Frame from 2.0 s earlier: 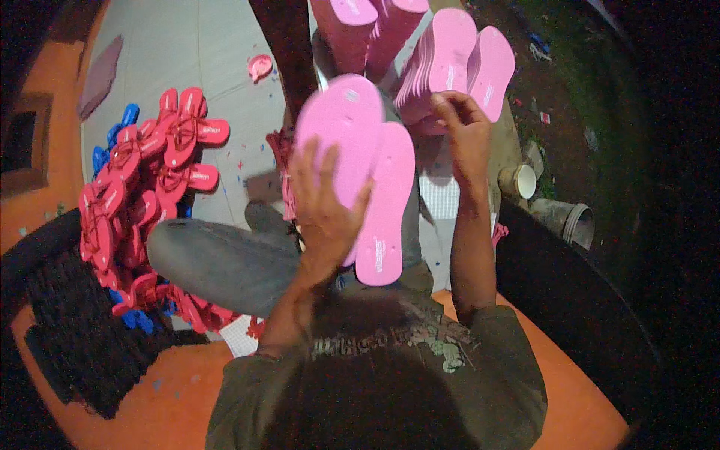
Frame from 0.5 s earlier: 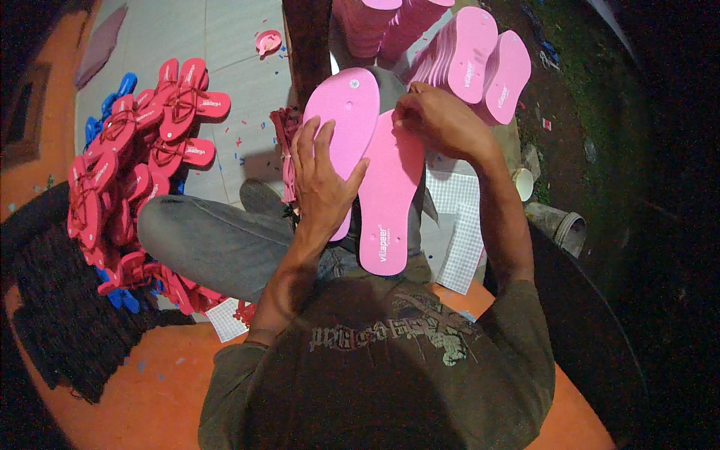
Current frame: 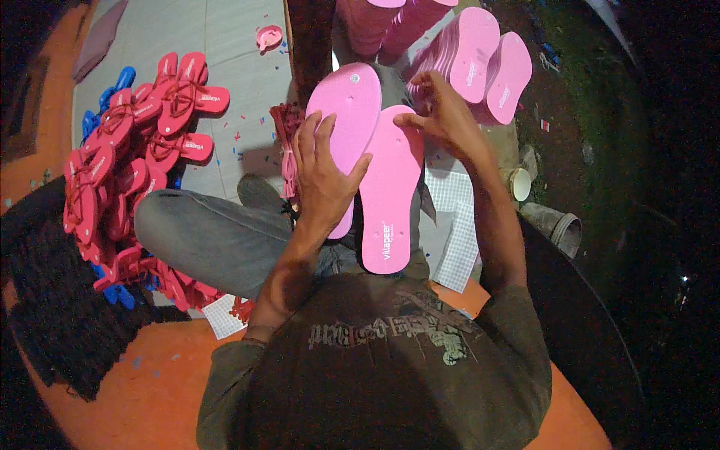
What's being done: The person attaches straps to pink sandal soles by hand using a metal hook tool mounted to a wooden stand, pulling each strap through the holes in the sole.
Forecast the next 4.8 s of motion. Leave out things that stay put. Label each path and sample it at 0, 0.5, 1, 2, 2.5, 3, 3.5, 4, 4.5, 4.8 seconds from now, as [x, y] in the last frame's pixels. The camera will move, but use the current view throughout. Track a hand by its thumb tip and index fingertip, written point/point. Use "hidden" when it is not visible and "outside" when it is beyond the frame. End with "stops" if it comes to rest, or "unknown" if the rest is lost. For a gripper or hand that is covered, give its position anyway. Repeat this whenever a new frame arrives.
pink sandal sole: [341, 137] [384, 176] [386, 157] [422, 49] outside outside outside stops
pink sandal sole: [390, 189] hidden hidden [392, 62] hidden hidden hidden hidden hidden hidden
bundle of pink straps: [286, 152] [286, 152] [286, 152] [286, 152] [286, 152] [286, 152] [293, 137] [291, 136] [288, 133] [279, 136]
white sticker sheet: hidden hidden hidden hidden [430, 208] [430, 208] [436, 211] [429, 226] [434, 220] [495, 233]
left hand: [363, 158]/[331, 117] [394, 198]/[362, 160] [370, 153]/[357, 135] [328, 121]/[317, 106] [327, 135]/[310, 123] [335, 134]/[319, 123] [312, 148]/[281, 136] [307, 146]/[275, 133] [308, 144]/[280, 131] [298, 147]/[274, 137]
right hand: [401, 114]/[416, 89] [414, 151]/[411, 142] [398, 162]/[424, 130] [399, 102]/[434, 62] outside outside [431, 192]/[445, 176] [426, 213]/[414, 229] [424, 193]/[408, 193] [486, 240]/[483, 233]

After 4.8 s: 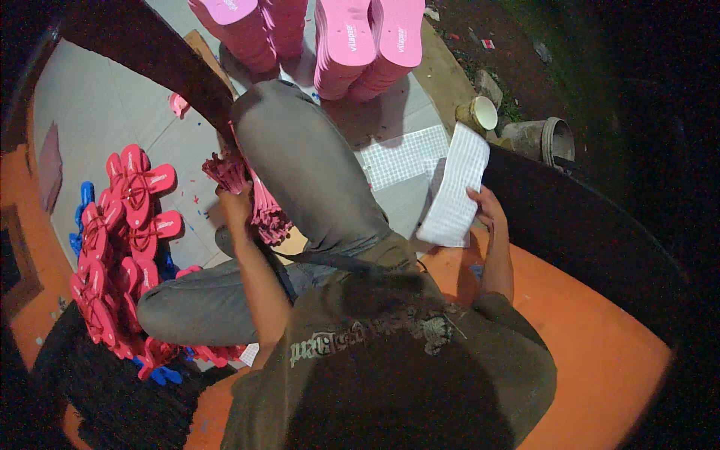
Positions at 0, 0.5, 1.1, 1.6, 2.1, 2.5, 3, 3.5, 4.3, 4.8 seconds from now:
bundle of pink straps: [229, 180] [227, 179] [227, 182] [221, 196] [179, 214] [185, 186] [195, 194] stops
bundle of pink straps: [471, 177] [471, 177] [461, 187] [474, 204] [248, 178] [222, 200] stops
bundle of pink straps: [266, 205] [266, 205] [266, 205] [266, 205] [266, 205] [266, 205] [233, 190] [203, 176] [186, 184] [187, 181]
white sticker sheet: [456, 186] [417, 239] stops
white sticker sheet: [448, 197] [451, 192] [388, 176] stops
left hand: [248, 183]/[225, 183] [248, 184]/[225, 181] [251, 185]/[238, 187] [225, 188]/[199, 191] [169, 211]/[146, 211] [187, 181]/[162, 190] [272, 177]/[259, 169] [212, 188]/[177, 185] [213, 194]/[196, 188] [234, 166]/[219, 161]
right hand: [468, 189]/[463, 182] [450, 210]/[472, 203] [455, 209]/[463, 206] [473, 211]/[477, 200] [238, 199]/[245, 183] [214, 213]/[214, 186] [383, 222]/[383, 200] [386, 255]/[388, 242] [416, 217]/[421, 215] [294, 145]/[316, 90]

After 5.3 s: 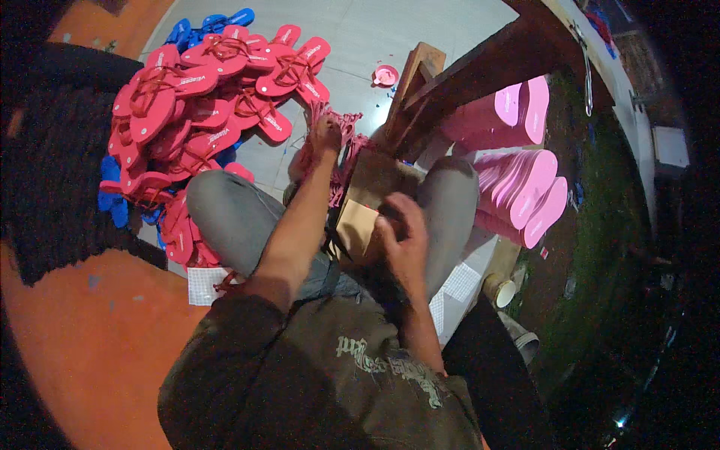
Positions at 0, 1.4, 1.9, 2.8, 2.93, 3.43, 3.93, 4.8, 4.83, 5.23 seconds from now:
bundle of pink straps: [326, 129] [431, 163] [425, 170] [396, 158] [388, 153] [339, 128] [352, 110] [350, 121] stops
white tie string: hidden [395, 169] [403, 183] [451, 211] [428, 199] [490, 343] hidden hidden hidden hidden
left hand: [342, 127]/[336, 125] [403, 131]/[418, 143] [409, 148]/[424, 143] [384, 129]/[402, 140] [372, 119]/[393, 135] [338, 112]/[347, 113] [358, 114]/[339, 104] [373, 147]/[369, 141] [375, 147]/[370, 143] [366, 144]/[359, 144]
right hand: [380, 222]/[394, 203] [397, 209]/[415, 173] [422, 193]/[426, 183] [521, 270]/[515, 263] [557, 305]/[551, 300] [489, 356]/[488, 358] [482, 254]/[479, 260] [434, 301]/[430, 288] [435, 302]/[431, 290] [438, 276]/[434, 267]

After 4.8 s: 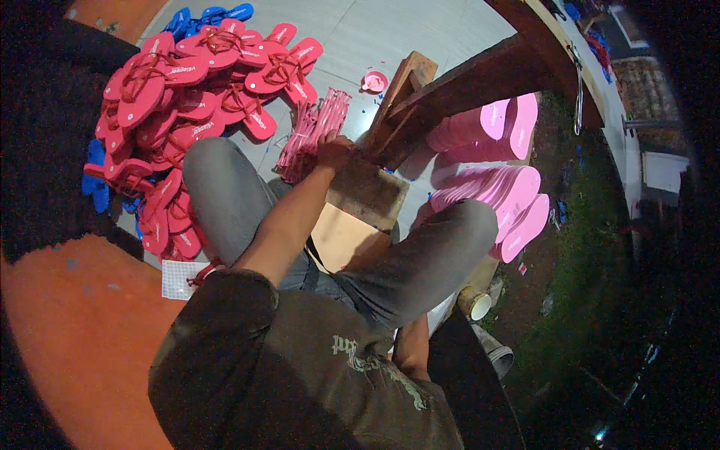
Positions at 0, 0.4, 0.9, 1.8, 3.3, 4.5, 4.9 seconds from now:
pink sandal sole: [516, 202] [516, 202] [516, 202] [516, 202] [454, 206] [542, 154] [552, 144]
left hand: [355, 153]/[351, 148] [346, 150]/[340, 149] [350, 158]/[346, 156] [343, 154]/[339, 149] [465, 190]/[455, 173] [529, 155]/[549, 132] [537, 144]/[548, 91]
right hand: [408, 309]/[404, 296] [413, 283]/[410, 274] [411, 244]/[406, 240] [418, 241]/[419, 241] [456, 221]/[489, 204] [565, 168]/[568, 153] [564, 139]/[579, 138]

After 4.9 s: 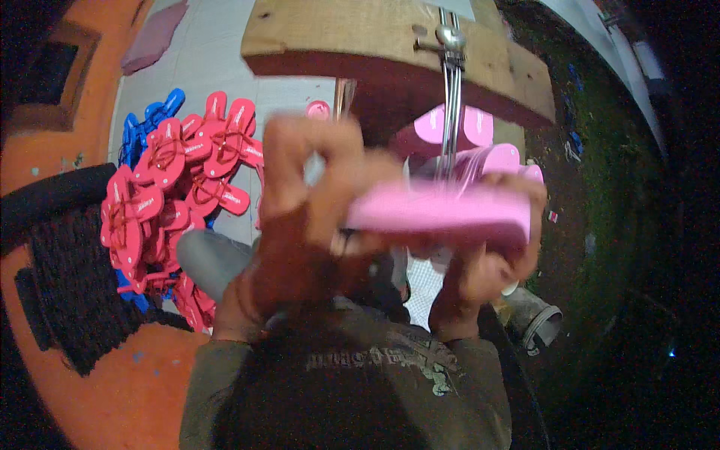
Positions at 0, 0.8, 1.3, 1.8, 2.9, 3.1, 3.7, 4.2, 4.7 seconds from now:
pink sandal sole: [439, 214] [417, 87] stops
pink sandal sole: [533, 175] [525, 190] [382, 247] [312, 277] [363, 251] [369, 239] [382, 235] [386, 247] [408, 262]
left hand: [400, 241]/[383, 174] [443, 110]/[415, 55] [376, 254]/[357, 215] [285, 266]/[289, 230] [349, 271]/[342, 238] [363, 267]/[357, 236] [379, 266]/[369, 228] [386, 242]/[376, 216] [377, 265]/[401, 261]
right hand: [451, 207]/[486, 184] [506, 204]/[532, 211] [383, 277]/[436, 235] [409, 226]/[401, 225] [386, 278]/[394, 244] [379, 265]/[386, 228] [385, 262]/[398, 228] [400, 239]/[406, 211] [429, 282]/[422, 261]

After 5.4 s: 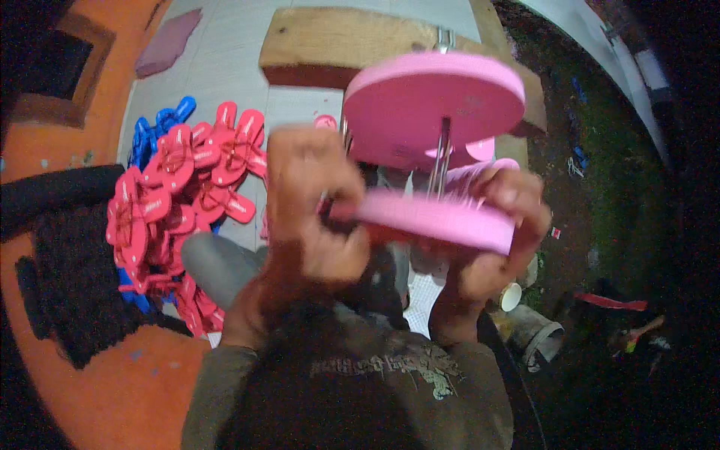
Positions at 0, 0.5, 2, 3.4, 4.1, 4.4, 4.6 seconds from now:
pink sandal sole: [425, 223] [433, 112] stops
bundle of pink straps: [269, 212] [269, 212] [281, 197] [532, 191] [498, 131] [492, 128] [491, 128]
bundle of pink straps: hidden [296, 244] hidden [315, 205] [317, 207] [312, 210] [299, 213]
left hand: [388, 186]/[358, 171] [261, 165]/[266, 174] [276, 203]/[264, 196] [320, 209]/[312, 210] [306, 222]/[296, 218] [310, 225]/[302, 220] [307, 228]/[302, 221]
right hand: [462, 205]/[494, 175] [348, 227]/[352, 223] [327, 230]/[334, 227] [507, 215]/[526, 194] [489, 127]/[491, 115] [489, 125]/[496, 118] [484, 132]/[501, 118]

